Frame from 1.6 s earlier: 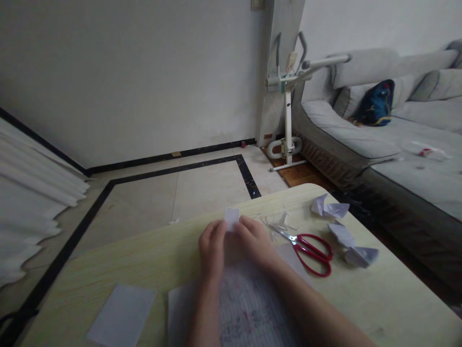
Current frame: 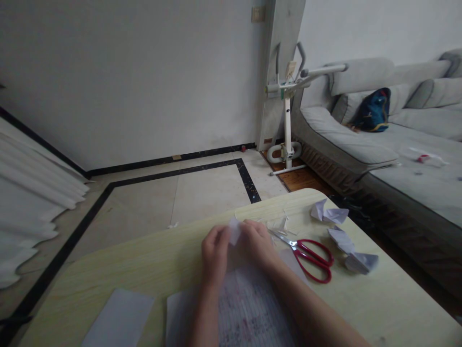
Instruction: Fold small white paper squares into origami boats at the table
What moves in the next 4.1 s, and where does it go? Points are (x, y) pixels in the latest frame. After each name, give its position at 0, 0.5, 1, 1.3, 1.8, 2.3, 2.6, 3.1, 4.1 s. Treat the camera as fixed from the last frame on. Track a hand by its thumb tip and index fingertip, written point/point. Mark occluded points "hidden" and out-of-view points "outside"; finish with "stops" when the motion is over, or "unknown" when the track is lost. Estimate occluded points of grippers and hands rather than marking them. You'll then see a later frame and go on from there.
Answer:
left hand: (230, 228)/(232, 232) (228, 225)/(230, 221) (233, 227)/(234, 223) (233, 228)/(233, 225) (226, 227)/(230, 221) (233, 230)/(229, 225) (232, 230)/(228, 225) (234, 228)/(236, 220) (228, 229)/(231, 231)
right hand: (241, 224)/(245, 238) (241, 226)/(236, 218) (237, 229)/(234, 218) (236, 229)/(236, 223) (238, 227)/(244, 228) (238, 225)/(244, 225) (239, 225)/(243, 226) (237, 223)/(239, 225) (239, 226)/(236, 229)

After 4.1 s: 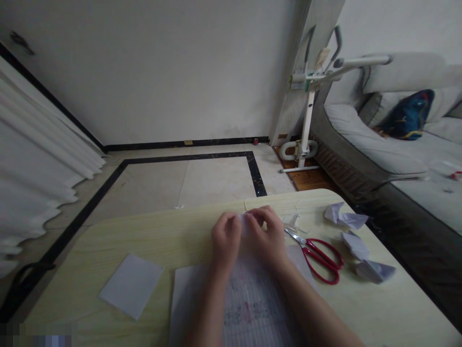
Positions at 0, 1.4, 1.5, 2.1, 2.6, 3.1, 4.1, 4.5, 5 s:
small folded white paper: (245, 224) (243, 214) (243, 214) (239, 213) (242, 211) (248, 219) (244, 220) stops
left hand: (239, 217)/(241, 220) (234, 217)/(239, 217) (236, 218)/(241, 218) (232, 217)/(237, 219) (244, 214)/(243, 211) (245, 216)/(244, 208) (248, 218)/(246, 215) (253, 220)/(251, 220) (250, 219)/(250, 219)
right hand: (249, 216)/(247, 218) (250, 223)/(240, 219) (250, 222)/(241, 219) (246, 225)/(236, 218) (248, 223)/(239, 215) (252, 215)/(249, 212) (251, 212)/(251, 217) (251, 212)/(249, 217) (251, 212)/(247, 218)

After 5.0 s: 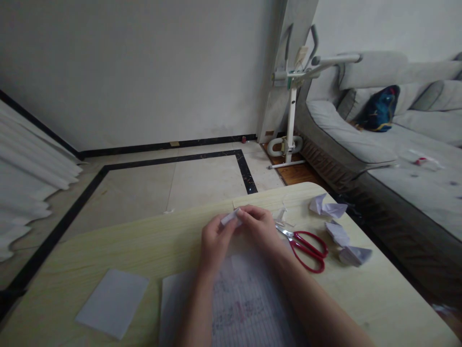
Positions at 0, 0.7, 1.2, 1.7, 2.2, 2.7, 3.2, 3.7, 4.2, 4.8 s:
left hand: (238, 218)/(238, 218) (234, 216)/(238, 219) (235, 217)/(237, 224) (236, 217)/(237, 221) (234, 216)/(238, 221) (231, 216)/(234, 224) (236, 217)/(238, 221) (235, 218)/(239, 221) (234, 220)/(234, 230) (234, 223)/(232, 239)
right hand: (238, 211)/(234, 217) (237, 211)/(240, 219) (237, 211)/(238, 218) (238, 212)/(242, 220) (238, 214)/(242, 221) (237, 215)/(239, 223) (237, 213)/(241, 220) (239, 213)/(244, 222) (238, 218)/(239, 225) (235, 220)/(236, 233)

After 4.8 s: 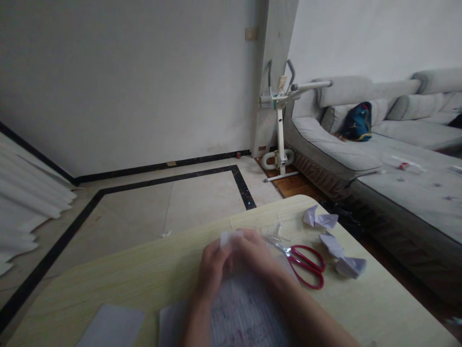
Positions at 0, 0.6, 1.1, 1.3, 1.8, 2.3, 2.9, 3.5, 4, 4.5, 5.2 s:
left hand: (231, 242)/(230, 260) (228, 243)/(226, 263) (219, 235)/(218, 227) (228, 240)/(228, 229) (225, 235)/(228, 236) (226, 236)/(229, 233) (223, 236)/(230, 235) (226, 234)/(227, 233) stops
right hand: (232, 239)/(233, 253) (239, 235)/(244, 247) (238, 236)/(239, 243) (237, 233)/(238, 241) (236, 231)/(240, 238) (236, 232)/(233, 235) (237, 236)/(231, 239) (235, 230)/(230, 234) (234, 233)/(230, 237) stops

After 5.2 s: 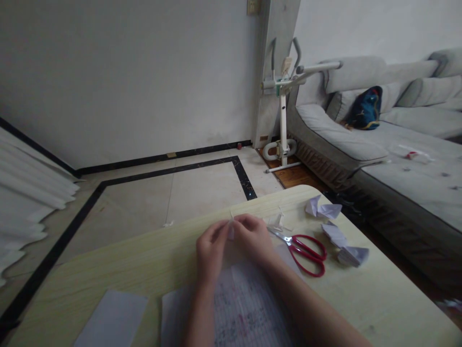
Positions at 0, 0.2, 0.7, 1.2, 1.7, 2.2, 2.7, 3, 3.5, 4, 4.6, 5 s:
left hand: (229, 225)/(229, 223) (229, 225)/(230, 222) (230, 224)/(231, 223) (230, 225)/(232, 224) (231, 225)/(233, 225) (228, 225)/(231, 226) (228, 226)/(231, 227) (229, 227)/(231, 229) (228, 226)/(231, 232) stops
right hand: (235, 224)/(230, 227) (235, 223)/(231, 227) (235, 221)/(233, 224) (236, 221)/(234, 226) (236, 222)/(235, 226) (236, 221)/(236, 226) (234, 223)/(234, 227) (234, 224)/(235, 228) (233, 225)/(234, 228) (235, 221)/(234, 228) (234, 222)/(237, 230) (233, 223)/(240, 234)

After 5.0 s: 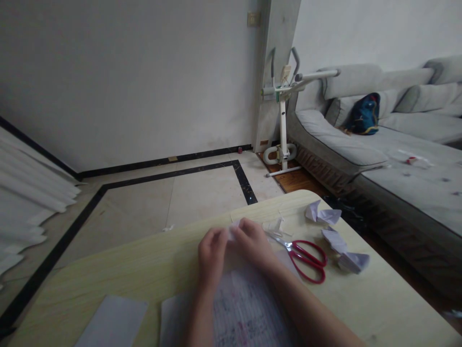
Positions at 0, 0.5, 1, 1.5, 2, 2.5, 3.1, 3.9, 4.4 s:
left hand: (226, 230)/(228, 237) (223, 229)/(226, 234) (226, 231)/(227, 238) (225, 229)/(226, 226) (227, 230)/(231, 225) (232, 231)/(230, 230) stops
right hand: (233, 227)/(240, 238) (232, 229)/(235, 240) (235, 230)/(239, 241) (237, 226)/(237, 235) (234, 227)/(230, 227) (233, 227)/(238, 231) (235, 227)/(237, 230) (229, 240)/(227, 222) (228, 243)/(225, 223)

